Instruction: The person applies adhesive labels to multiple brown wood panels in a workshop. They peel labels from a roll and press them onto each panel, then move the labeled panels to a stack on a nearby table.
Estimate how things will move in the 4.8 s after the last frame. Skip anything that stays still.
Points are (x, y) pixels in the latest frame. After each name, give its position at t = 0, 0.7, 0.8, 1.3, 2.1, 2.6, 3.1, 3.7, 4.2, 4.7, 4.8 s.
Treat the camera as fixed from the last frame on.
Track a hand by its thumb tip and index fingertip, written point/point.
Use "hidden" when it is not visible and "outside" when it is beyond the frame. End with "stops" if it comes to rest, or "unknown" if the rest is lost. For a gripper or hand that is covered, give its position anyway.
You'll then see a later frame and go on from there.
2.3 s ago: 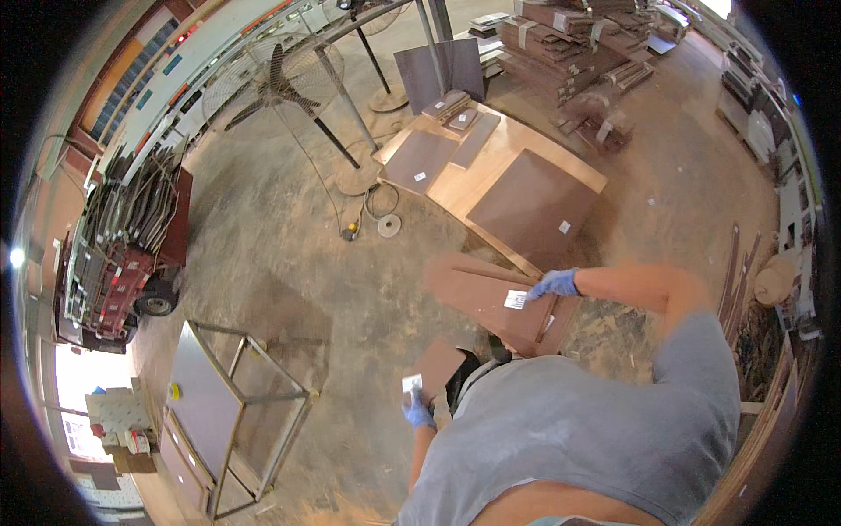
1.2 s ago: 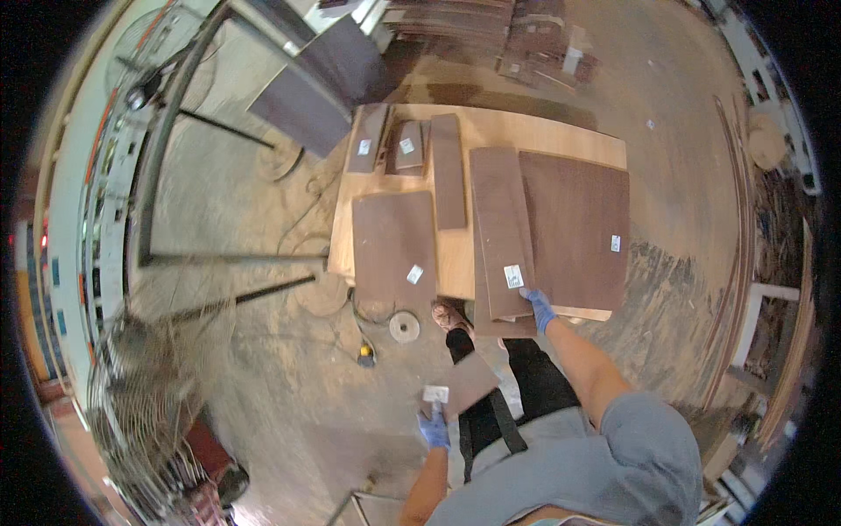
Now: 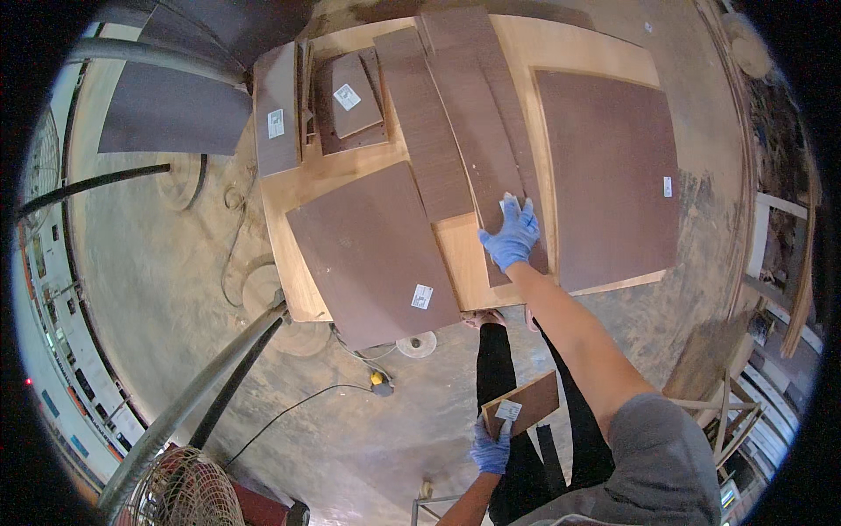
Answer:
small brown labeled panel: (522, 404) (370, 223) (352, 172) (345, 91) (345, 91) (345, 91) (345, 91) hidden hidden hidden hidden
long narrow brown panel: (477, 151) (415, 114) (415, 114) (415, 114) (415, 114) (415, 114) (415, 114) hidden hidden hidden hidden
long wider brown panel: (507, 125) (486, 121) (488, 122) (489, 134) (489, 134) (489, 134) (489, 134) hidden hidden hidden hidden
squarish brown labeled panel: (374, 254) (374, 254) (374, 254) (374, 254) (353, 253) (352, 254) (343, 267) (343, 267) hidden hidden hidden
left hand: (509, 422)/(482, 416) (391, 274)/(364, 266) (353, 218)/(347, 215) (408, 196)/(360, 194) (424, 301)/(394, 280) (423, 311)/(398, 284) (534, 416)/(518, 413) (624, 453)/(629, 443) (579, 512)/(580, 505) (616, 472)/(618, 465) (618, 468)/(622, 460)
right hand: (481, 232)/(509, 194) (468, 162)/(486, 135) (469, 162)/(488, 135) (474, 165)/(491, 140) (470, 163)/(487, 138) (516, 215)/(538, 195) (584, 331)/(584, 318) (504, 427)/(507, 419) (498, 518)/(492, 513) outside outside

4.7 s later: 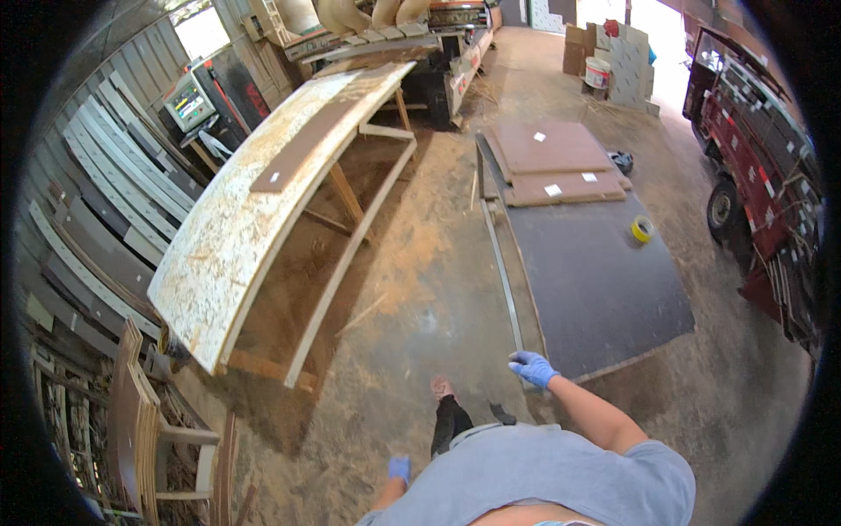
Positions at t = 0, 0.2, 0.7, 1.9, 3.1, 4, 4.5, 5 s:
L-shaped wooden offcut strip: hidden hidden hidden hidden hidden (400, 65) (410, 66) (422, 53)
left hand: (410, 454)/(405, 455) (402, 444)/(396, 446) (378, 249)/(373, 251) (395, 93)/(391, 92) (396, 74)/(393, 72) (392, 73)/(395, 68) (390, 74)/(391, 72) (410, 62)/(411, 58)
right hand: (510, 365)/(511, 360) (473, 327)/(475, 324) (466, 240)/(469, 243) (460, 122)/(462, 126) (445, 132)/(447, 138) (460, 124)/(462, 130) (472, 123)/(474, 128) (468, 128)/(469, 132)

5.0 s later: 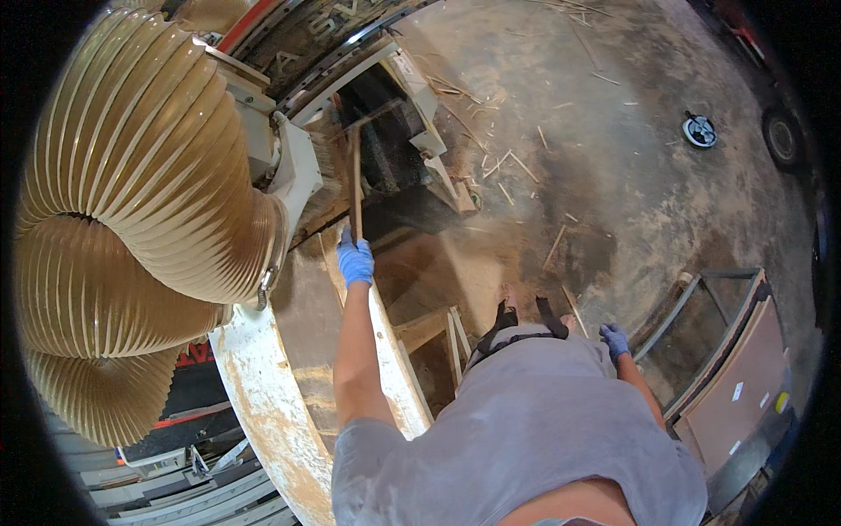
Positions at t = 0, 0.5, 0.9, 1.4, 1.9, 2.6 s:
L-shaped wooden offcut strip: (355, 178) (375, 265) (384, 207) (438, 261) (393, 220) (347, 206)
left hand: (358, 240)/(346, 223) (400, 350)/(385, 335) (418, 265)/(397, 256) (505, 311)/(477, 303) (450, 319)/(424, 311) (354, 276)/(338, 277)
right hand: (601, 327)/(601, 325) (618, 334)/(617, 334) (608, 300)/(607, 299) (545, 271)/(537, 275) (464, 249)/(456, 236) (407, 209)/(406, 201)

